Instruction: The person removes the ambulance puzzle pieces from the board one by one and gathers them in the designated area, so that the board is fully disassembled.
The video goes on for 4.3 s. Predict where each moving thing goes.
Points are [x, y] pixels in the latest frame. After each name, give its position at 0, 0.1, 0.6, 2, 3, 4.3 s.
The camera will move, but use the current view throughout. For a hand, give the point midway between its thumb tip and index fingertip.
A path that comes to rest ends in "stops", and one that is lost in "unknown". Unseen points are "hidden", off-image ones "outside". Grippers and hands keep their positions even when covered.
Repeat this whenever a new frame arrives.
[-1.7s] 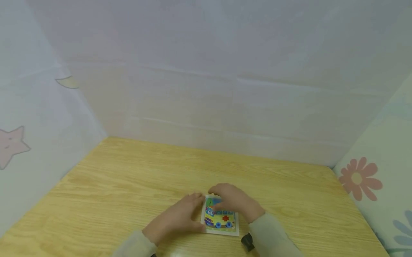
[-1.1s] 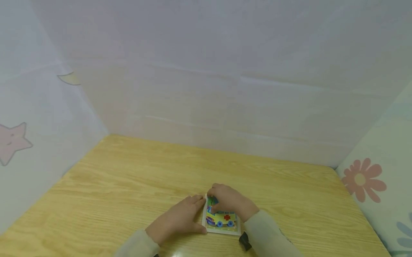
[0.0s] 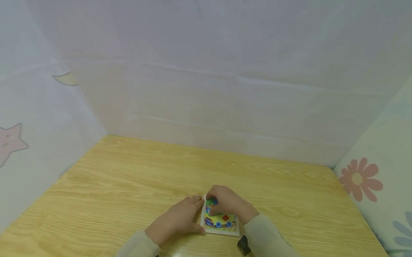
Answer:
green tree corner puzzle piece: [210, 203] [209, 203] [210, 202] [210, 202] [210, 200] [243, 199]
right hand: [202, 206] [202, 205] [202, 205] [203, 205] [202, 201] [240, 193]

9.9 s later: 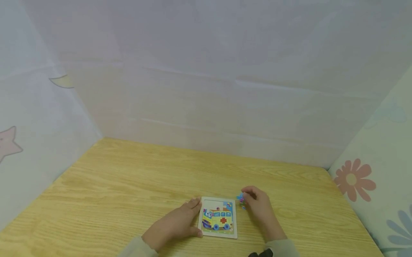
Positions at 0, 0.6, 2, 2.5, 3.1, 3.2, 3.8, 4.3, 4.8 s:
blue sky and siren puzzle piece: [242, 198] [252, 201] [256, 204] stops
right hand: [238, 192] [249, 196] [246, 191] [233, 197] [219, 205] [218, 206] stops

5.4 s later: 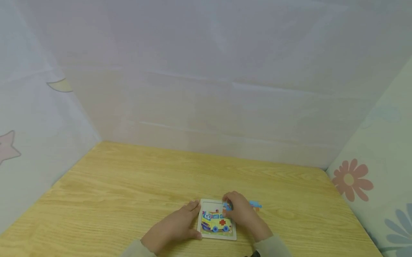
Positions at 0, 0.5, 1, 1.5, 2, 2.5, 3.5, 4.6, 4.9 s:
blue and orange corner puzzle piece: [227, 206] [229, 206] [229, 204] [232, 203] [242, 203] [251, 204] [265, 205] [268, 206] hidden
right hand: [217, 209] [218, 209] [220, 204] [226, 198] [235, 198] [245, 198] [257, 200] [261, 202] [261, 202]

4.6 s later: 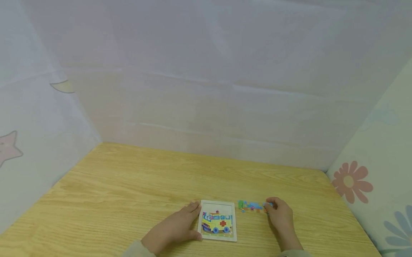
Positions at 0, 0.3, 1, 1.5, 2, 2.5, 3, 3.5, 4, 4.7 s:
right hand: [261, 203] [262, 203] [256, 199] [239, 199] [228, 201] [218, 203] [207, 209] [201, 216] [201, 219] [200, 215]

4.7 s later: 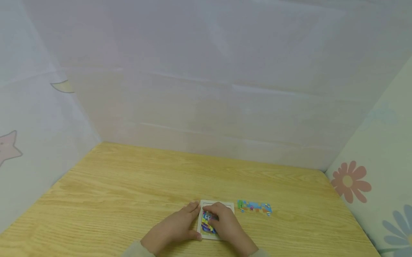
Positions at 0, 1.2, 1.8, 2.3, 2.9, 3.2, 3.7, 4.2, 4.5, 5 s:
ambulance windshield puzzle piece: [207, 216] [211, 214] [220, 214] [231, 215] [242, 215] stops
right hand: [200, 215] [205, 211] [213, 208] [224, 210] [234, 210] [234, 211] [235, 212] [236, 213] [237, 214] [238, 210]

